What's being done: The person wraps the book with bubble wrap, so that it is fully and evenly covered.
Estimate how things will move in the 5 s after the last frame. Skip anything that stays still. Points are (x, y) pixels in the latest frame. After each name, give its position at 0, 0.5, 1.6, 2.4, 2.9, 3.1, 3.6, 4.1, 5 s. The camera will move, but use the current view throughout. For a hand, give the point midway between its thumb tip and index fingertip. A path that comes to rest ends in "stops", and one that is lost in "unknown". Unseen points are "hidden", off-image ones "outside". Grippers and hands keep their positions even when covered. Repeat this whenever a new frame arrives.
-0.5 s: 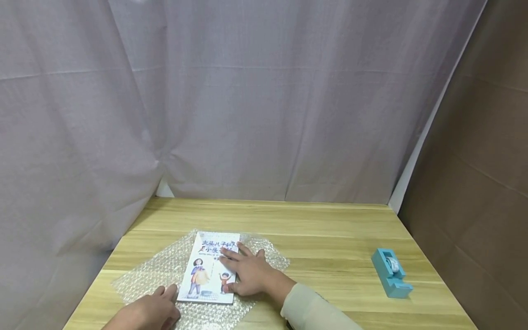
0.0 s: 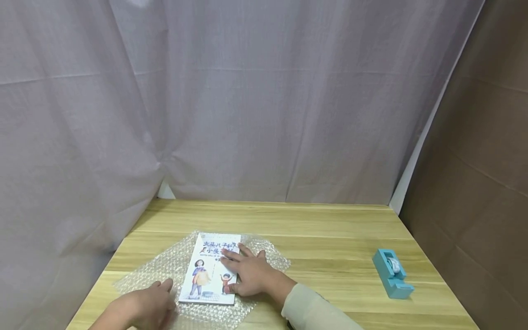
clear bubble wrap sheet: (190, 287) (192, 286) (201, 277) (206, 276) (207, 276) (207, 276) (207, 275) (207, 276) (202, 274)

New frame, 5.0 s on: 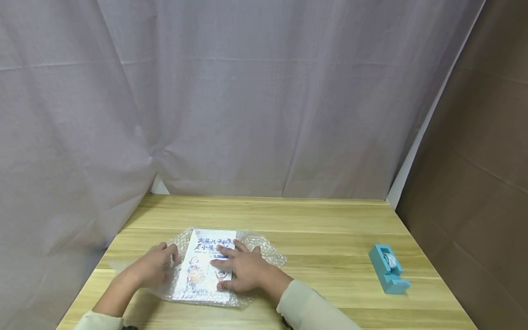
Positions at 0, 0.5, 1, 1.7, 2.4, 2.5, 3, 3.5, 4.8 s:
clear bubble wrap sheet: (196, 271) (193, 271) (192, 270) (193, 270) (205, 270) (206, 270) (214, 269) (217, 270) (219, 267)
left hand: (179, 268) (173, 271) (139, 253) (139, 252) (176, 245) (180, 246) (203, 249) (219, 257) (229, 274)

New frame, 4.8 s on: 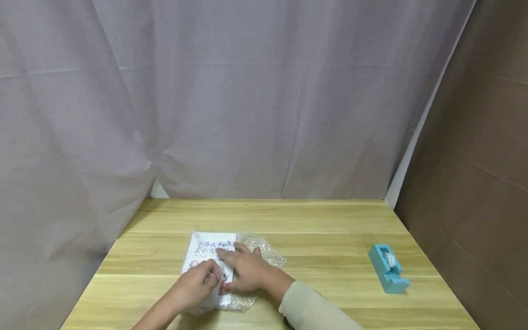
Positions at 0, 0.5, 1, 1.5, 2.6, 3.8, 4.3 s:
clear bubble wrap sheet: (219, 270) (220, 269) (220, 269) (220, 270) (222, 270) (230, 271) (229, 271)
left hand: (230, 276) (234, 284) (237, 292) (233, 281) (236, 265) stops
right hand: (227, 268) (229, 276) (228, 278) (229, 277) (231, 276) (286, 256) (279, 245)

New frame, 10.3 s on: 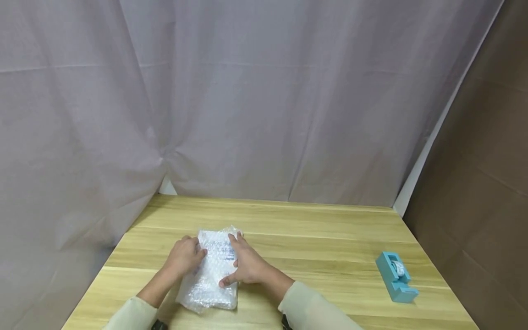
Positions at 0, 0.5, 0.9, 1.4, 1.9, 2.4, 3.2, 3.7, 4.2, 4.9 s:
left hand: (212, 249) (211, 246) (217, 249) (230, 257) stops
right hand: (235, 256) (234, 257) (235, 258) (234, 259) (234, 259) (246, 253) (299, 255) (330, 258) (369, 262) (413, 278)

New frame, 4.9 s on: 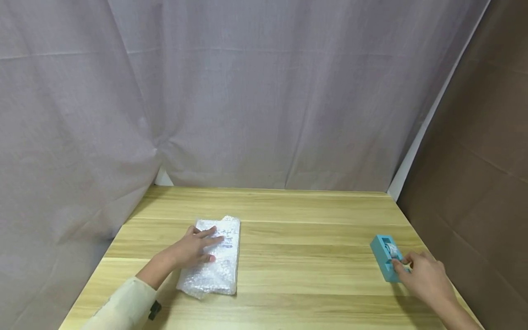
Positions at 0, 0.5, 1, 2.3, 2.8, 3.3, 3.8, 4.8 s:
right hand: (405, 260) (403, 266) (403, 261) (407, 260) (409, 270) (412, 283) stops

